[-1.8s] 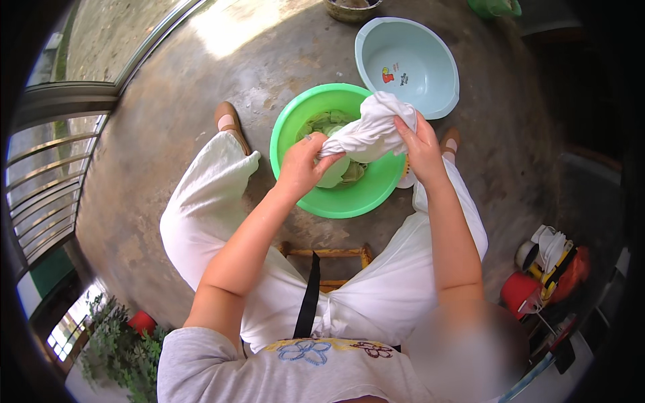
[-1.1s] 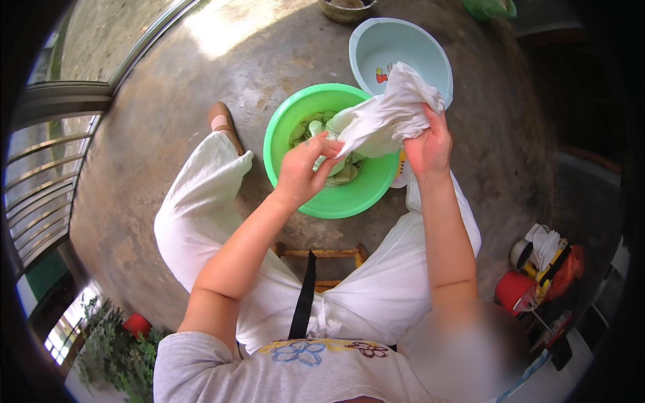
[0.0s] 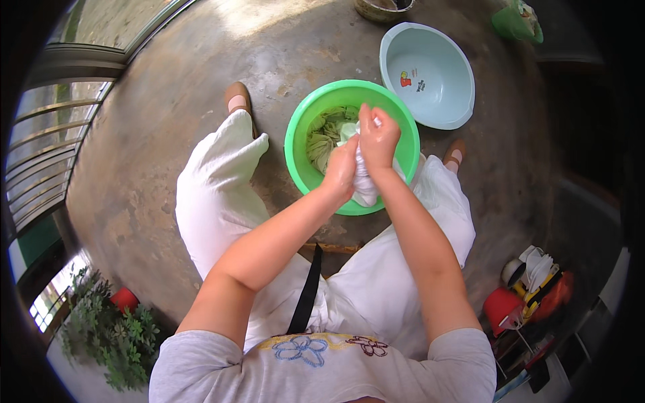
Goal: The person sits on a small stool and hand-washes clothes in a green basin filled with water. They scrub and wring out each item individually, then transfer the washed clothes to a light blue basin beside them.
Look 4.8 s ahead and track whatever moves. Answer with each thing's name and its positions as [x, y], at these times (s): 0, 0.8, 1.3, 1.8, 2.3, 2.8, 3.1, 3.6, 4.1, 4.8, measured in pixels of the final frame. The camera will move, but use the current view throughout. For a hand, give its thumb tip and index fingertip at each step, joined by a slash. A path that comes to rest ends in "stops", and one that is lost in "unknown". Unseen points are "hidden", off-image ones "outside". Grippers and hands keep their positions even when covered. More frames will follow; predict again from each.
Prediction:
white garment with blue print: [364, 171] [372, 136] [363, 151] [365, 149] [386, 142] [398, 155] [354, 157] [352, 141] [370, 142] [359, 156]
left hand: [356, 137]/[367, 139] [355, 125]/[351, 127] [346, 127]/[352, 135] [342, 107]/[351, 111] [369, 181]/[366, 135] [363, 151]/[369, 144] [325, 128]/[331, 121] [320, 131]/[305, 111] [349, 167]/[352, 136] [339, 150]/[335, 141]
right hand: [364, 107]/[369, 129] [396, 132]/[397, 116] [340, 147]/[349, 155] [386, 163]/[375, 150] [407, 139]/[390, 130] [429, 160]/[413, 140] [371, 177]/[377, 147] [387, 149]/[394, 141] [364, 154]/[385, 126] [367, 179]/[376, 148]

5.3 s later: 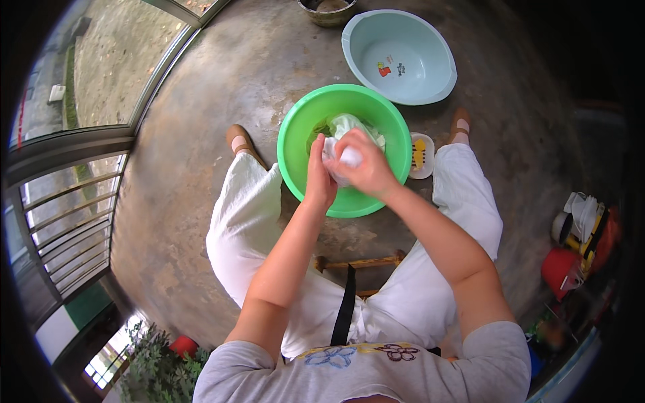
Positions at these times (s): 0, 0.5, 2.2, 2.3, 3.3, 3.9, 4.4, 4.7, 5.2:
white garment with blue print: [344, 153] [360, 172] [366, 167] [371, 168] [379, 160] [361, 184] [356, 182] [378, 162] [353, 173]
left hand: [321, 136]/[336, 142] [354, 153]/[365, 156] [345, 147]/[351, 153] [351, 148]/[357, 156] [361, 171]/[352, 169] [342, 153]/[355, 154] [345, 156]/[355, 165] [353, 176]/[350, 162] [338, 150]/[349, 154]
right hand: [335, 162]/[337, 155] [358, 132]/[363, 144] [357, 165]/[363, 165] [354, 169]/[363, 171] [385, 142]/[381, 133] [352, 153]/[360, 162] [358, 175]/[360, 166] [385, 145]/[377, 131] [349, 150]/[364, 162]

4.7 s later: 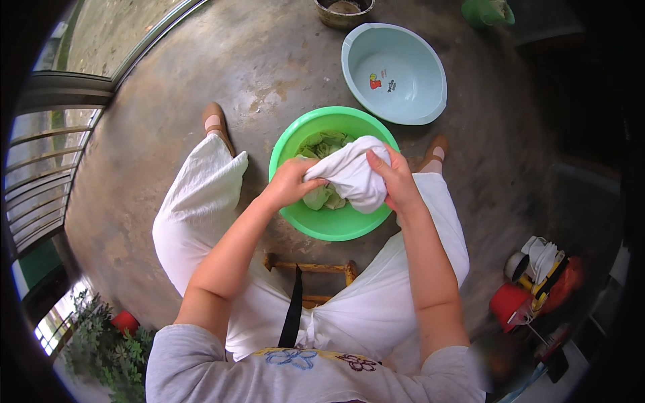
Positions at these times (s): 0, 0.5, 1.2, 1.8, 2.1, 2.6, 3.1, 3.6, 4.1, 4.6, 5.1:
white garment with blue print: [353, 171] [324, 177] [342, 177] [320, 162] [330, 184] [335, 182] [345, 158] [341, 189] [344, 184] [349, 165] [357, 144]
left hand: [324, 180]/[324, 165] [315, 151]/[324, 158] [342, 170]/[339, 165] [298, 137]/[317, 142] [321, 161]/[331, 166] [335, 157]/[343, 161] [314, 154]/[323, 138] [330, 161]/[345, 163] [334, 159]/[343, 165] [321, 151]/[331, 155] [314, 153]/[303, 128]
right hand: [365, 157]/[359, 141] [326, 154]/[339, 169] [343, 181]/[351, 168] [330, 164]/[333, 163] [321, 162]/[331, 176] [345, 178]/[351, 168] [379, 162]/[375, 132] [342, 153]/[349, 164] [356, 167]/[353, 155] [345, 184]/[347, 157] [389, 159]/[426, 124]

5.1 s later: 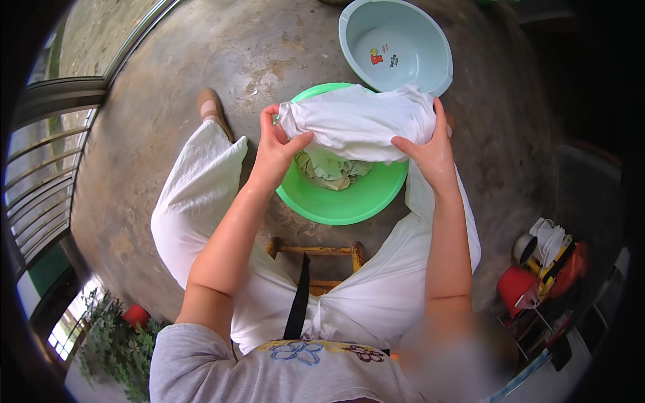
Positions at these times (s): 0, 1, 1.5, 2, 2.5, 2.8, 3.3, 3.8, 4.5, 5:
white garment with blue print: [358, 123] [338, 158] [342, 136] [337, 155] [338, 160] [343, 147] [338, 152] [337, 164] [336, 163] [336, 147]
left hand: [312, 134]/[298, 108] [331, 138]/[345, 139] [341, 155]/[329, 118] [341, 172]/[333, 134] [329, 151]/[333, 133] [329, 147]/[333, 134] [333, 141]/[322, 135] [335, 140]/[328, 144] [326, 131]/[344, 134] [328, 128]/[333, 132]
right hand: [393, 139]/[432, 100] [322, 137]/[331, 147] [360, 141]/[358, 125] [342, 158]/[340, 133] [347, 144]/[343, 128] [356, 138]/[350, 131] [340, 130]/[348, 133] [337, 139]/[341, 142] [321, 180]/[328, 170] [339, 121]/[343, 126]

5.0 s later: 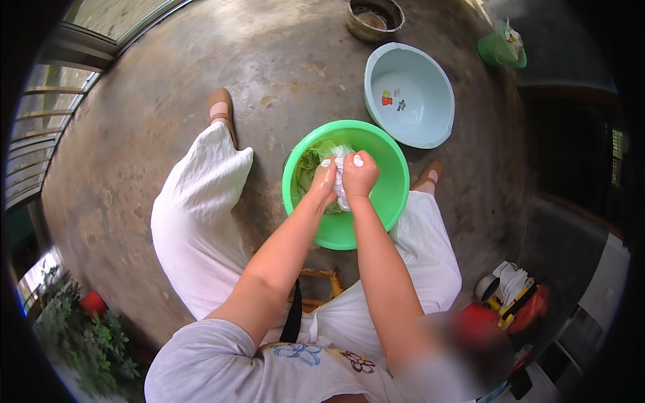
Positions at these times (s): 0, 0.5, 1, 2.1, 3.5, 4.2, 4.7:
white garment with blue print: [342, 176] [337, 179] [335, 185] [350, 169] [334, 187] [344, 192] [336, 181]
left hand: [337, 157]/[341, 162] [332, 177]/[330, 153] [334, 173]/[329, 157] [339, 160]/[357, 163] [333, 185]/[326, 164] [344, 152]/[353, 167] [332, 163]/[349, 168]
right hand: [351, 154]/[353, 159] [337, 184]/[339, 169] [330, 184]/[338, 167] [326, 184]/[352, 168] [342, 173]/[347, 161] [364, 222]/[349, 208] [385, 159]/[361, 152]

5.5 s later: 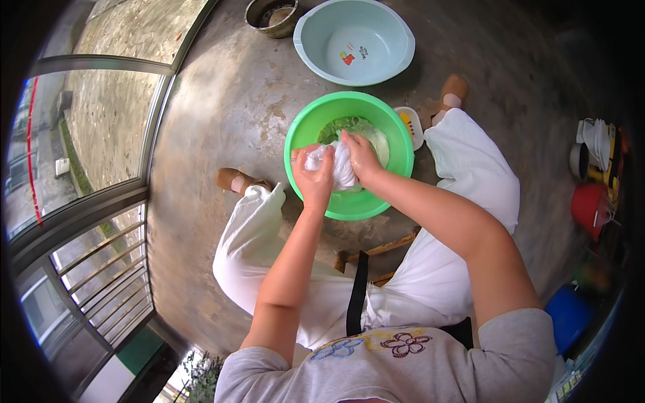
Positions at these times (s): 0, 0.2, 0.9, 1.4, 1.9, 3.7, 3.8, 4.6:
white garment with blue print: [338, 164] [340, 170] [340, 165] [355, 64] [361, 61] stops
pale greenish-beige garment: [359, 176] [359, 176] [359, 176] [359, 176] [359, 176] [359, 158] [360, 157] [339, 154]
left hand: [328, 151]/[318, 150] [337, 158]/[326, 156] [321, 154]/[327, 150] [313, 143]/[326, 144] [320, 164]/[324, 160] [357, 161]/[345, 142] [357, 161]/[345, 142] [319, 130]/[325, 130]
right hand: [341, 134]/[338, 142] [339, 145]/[331, 153] [338, 151]/[344, 144] [358, 50]/[358, 35] [337, 123]/[335, 122] [361, 163]/[362, 142] [361, 164]/[363, 143] [345, 152]/[340, 140]

